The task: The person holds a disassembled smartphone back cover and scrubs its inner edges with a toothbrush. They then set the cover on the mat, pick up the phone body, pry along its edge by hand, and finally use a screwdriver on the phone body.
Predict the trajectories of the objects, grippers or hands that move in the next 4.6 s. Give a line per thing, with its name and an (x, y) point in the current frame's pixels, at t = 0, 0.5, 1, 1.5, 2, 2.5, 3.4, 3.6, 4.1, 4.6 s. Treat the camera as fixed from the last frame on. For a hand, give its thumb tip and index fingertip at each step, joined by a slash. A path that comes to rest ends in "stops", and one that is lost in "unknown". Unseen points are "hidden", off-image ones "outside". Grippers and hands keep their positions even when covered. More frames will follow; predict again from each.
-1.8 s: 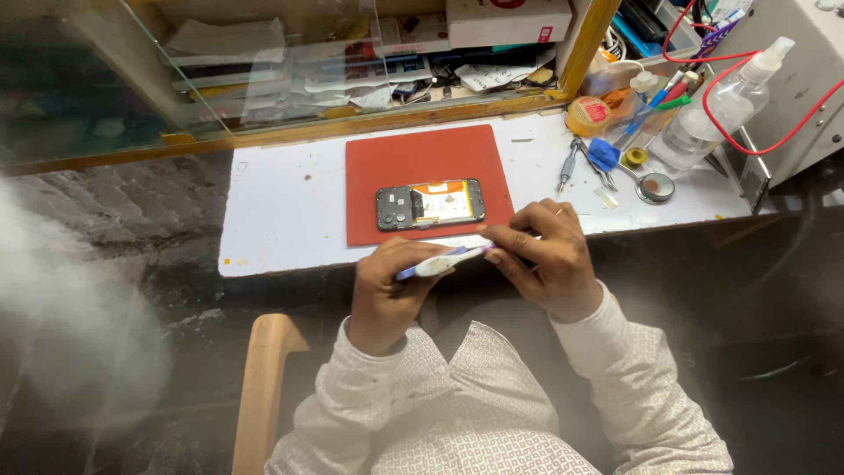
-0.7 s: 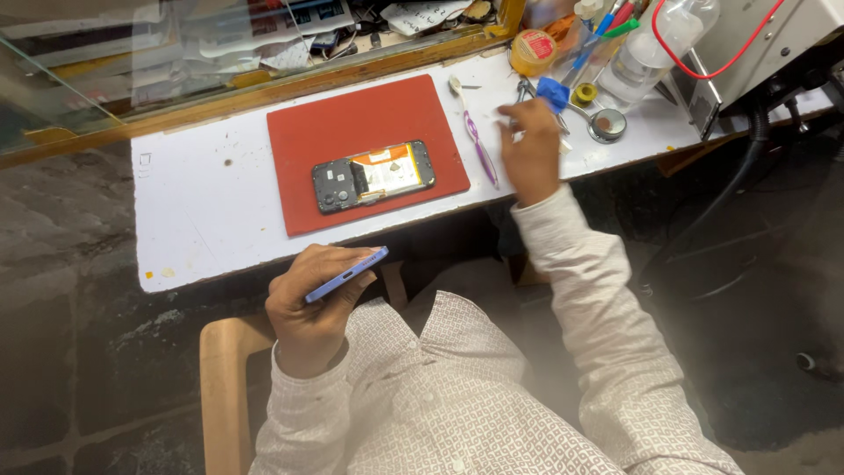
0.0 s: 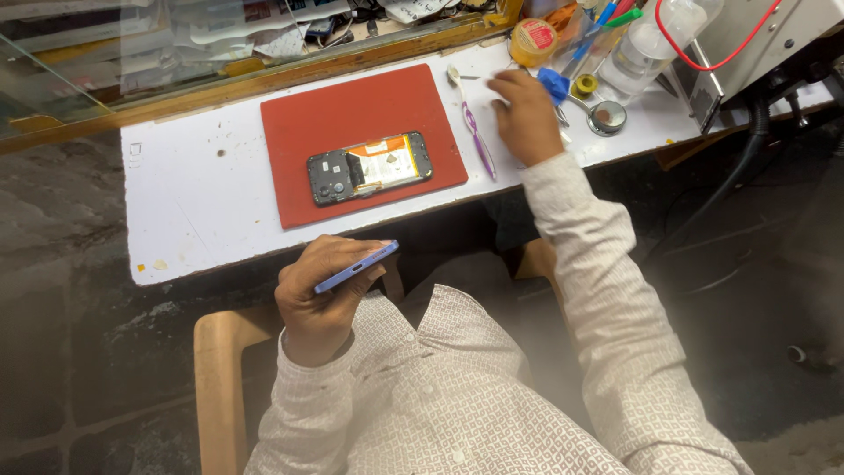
lavender phone back cover: (356, 267) (358, 266) (380, 230) (403, 213) (408, 212) (408, 215) stops
small metal blade: (471, 77) hidden hidden hidden (453, 189) (433, 209) stops
left hand: (385, 269)/(377, 258) (386, 269)/(380, 256) (407, 236)/(394, 215) (428, 224)/(421, 201) (430, 217)/(422, 201) (432, 219)/(424, 208) stops
right hand: (496, 103)/(490, 86) (491, 136)/(477, 118) (517, 186)/(513, 165) (527, 169)/(526, 163) (468, 181)/(482, 164) (447, 199)/(454, 187) (440, 216)/(444, 195) (447, 211)/(447, 190) (448, 209)/(447, 191) (452, 205)/(445, 195)

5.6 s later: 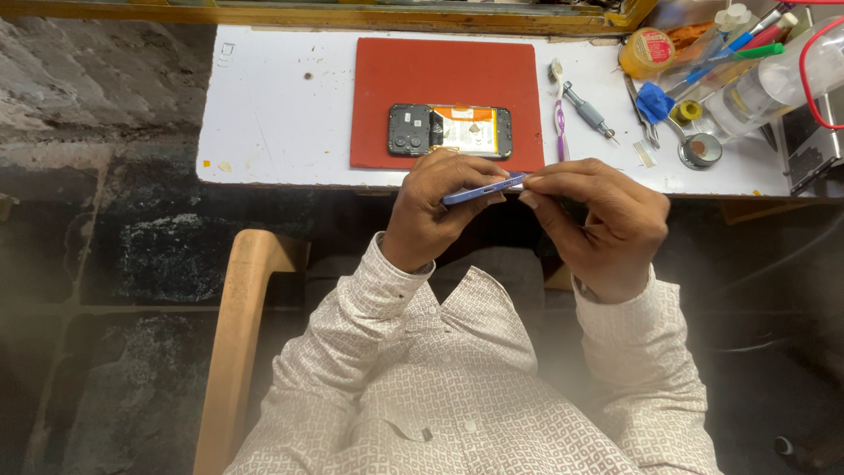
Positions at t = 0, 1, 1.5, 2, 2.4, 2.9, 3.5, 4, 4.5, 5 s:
right hand: (525, 194)/(539, 177) (526, 174)/(541, 162) (529, 177)/(546, 166) (527, 177)/(543, 171) (534, 174)/(549, 170) stops

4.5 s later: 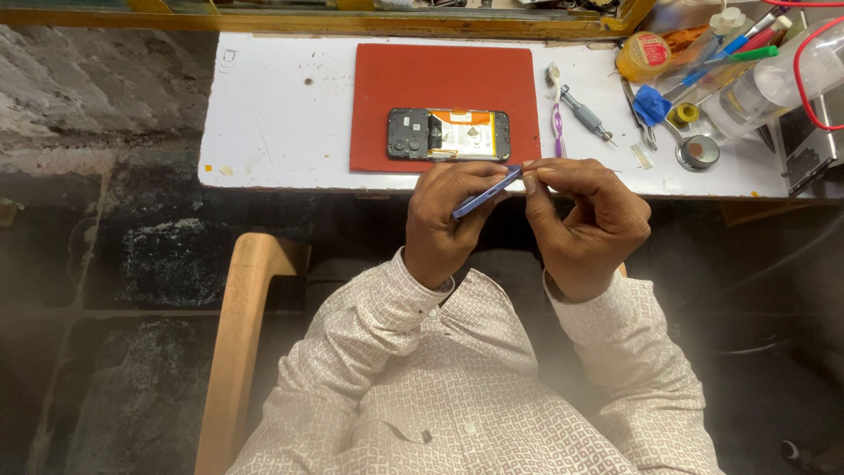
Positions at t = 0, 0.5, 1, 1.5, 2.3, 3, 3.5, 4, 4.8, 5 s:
lavender phone back cover: (487, 193) (488, 193) (486, 193) (486, 193) (486, 193) (484, 201) (488, 202) (490, 208) (479, 209) (478, 208)
small metal blade: (517, 185) (517, 184) (517, 185) (516, 185) (519, 184) hidden hidden hidden (506, 219) (510, 216)
left hand: (500, 194)/(501, 184) (501, 194)/(502, 183) (504, 194)/(503, 184) (502, 195)/(504, 183) (502, 195)/(501, 185) (504, 200)/(504, 187) stops
right hand: (530, 178)/(542, 174) (532, 178)/(542, 177) (535, 177)/(547, 173) (531, 180)/(543, 176) (536, 175)/(550, 171) (517, 213)/(522, 204) (518, 204)/(523, 202) (524, 211)/(536, 207) (507, 214)/(517, 208) (504, 217)/(514, 214)

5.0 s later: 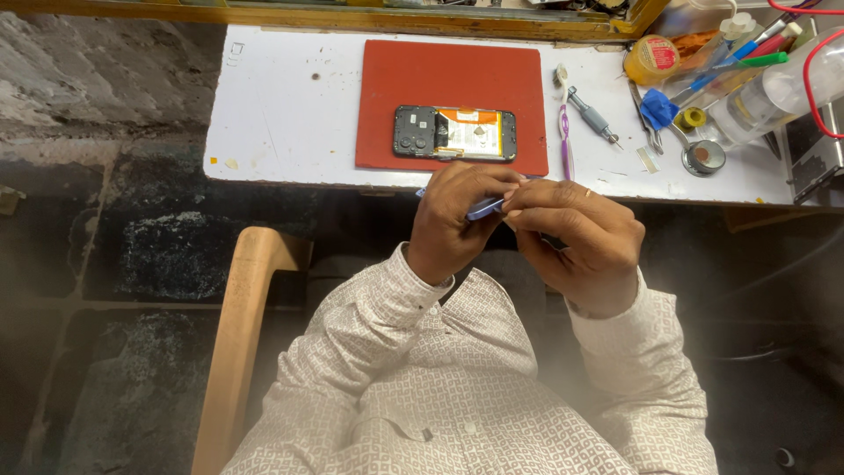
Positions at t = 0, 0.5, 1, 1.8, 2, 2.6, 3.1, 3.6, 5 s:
lavender phone back cover: (483, 207) (449, 155) (412, 112) (417, 118) (450, 126) (488, 151) (508, 172) (472, 223) (479, 290)
small metal blade: (516, 216) (528, 209) (538, 185) (534, 185) (532, 200) (558, 198) (580, 196) (537, 216) (498, 194)
left hand: (513, 205)/(512, 191) (477, 200)/(490, 188) (522, 167)/(520, 172) (477, 169)/(514, 163) (478, 184)/(517, 178) (489, 188)/(503, 177) (491, 188)/(492, 178) (437, 132)/(471, 105) (417, 166)/(517, 158)
right hand: (509, 217)/(519, 214) (540, 216)/(556, 212) (555, 196)/(566, 187) (544, 189)/(558, 189) (540, 201)/(559, 206) (567, 210)/(599, 210) (591, 198)/(619, 201) (549, 222)/(573, 212) (515, 204)/(519, 193)

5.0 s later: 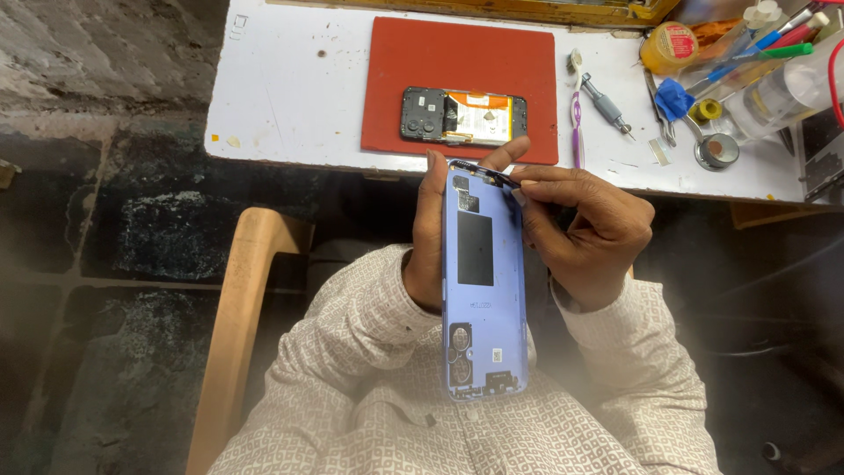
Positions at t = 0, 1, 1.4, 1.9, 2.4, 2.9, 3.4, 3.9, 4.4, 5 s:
lavender phone back cover: (484, 280) (498, 281) stops
small metal blade: (508, 182) (502, 183) (501, 184) (492, 183) stops
left hand: (425, 150)/(527, 146) (450, 155)/(546, 155) (458, 163)/(541, 170) (452, 162)/(526, 161) stops
right hand: (524, 193)/(529, 182) (516, 195)/(524, 189) (513, 195)/(518, 190) (499, 206)/(500, 185) (499, 196)/(510, 194) (495, 202)/(500, 192) stops

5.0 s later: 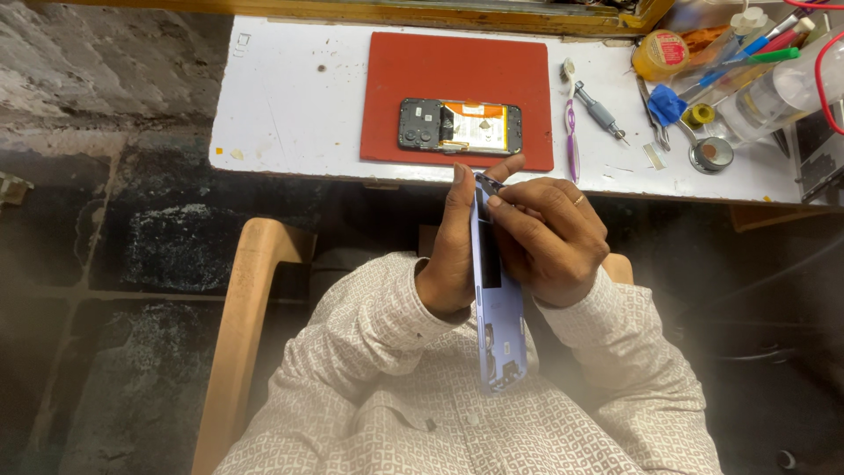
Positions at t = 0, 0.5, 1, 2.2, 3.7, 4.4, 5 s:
lavender phone back cover: (500, 284) (497, 286) (497, 287) (399, 224) (433, 244) (443, 206) (428, 229)
purple and white toothbrush: (570, 119) (570, 119) (570, 119) (570, 119) (529, 155) (528, 196) (523, 192)
left hand: (450, 171)/(525, 166) (451, 172)/(525, 168) (451, 173)/(526, 168) (326, 133)/(404, 110) (378, 150)/(466, 116) (468, 266)/(396, 96) (455, 217)/(419, 92)
right hand: (494, 213)/(494, 197) (493, 212)/(494, 193) (492, 212)/(494, 196) (639, 93)/(655, 75) (558, 165)/(550, 141) (561, 216)/(551, 187) (563, 219)/(549, 189)

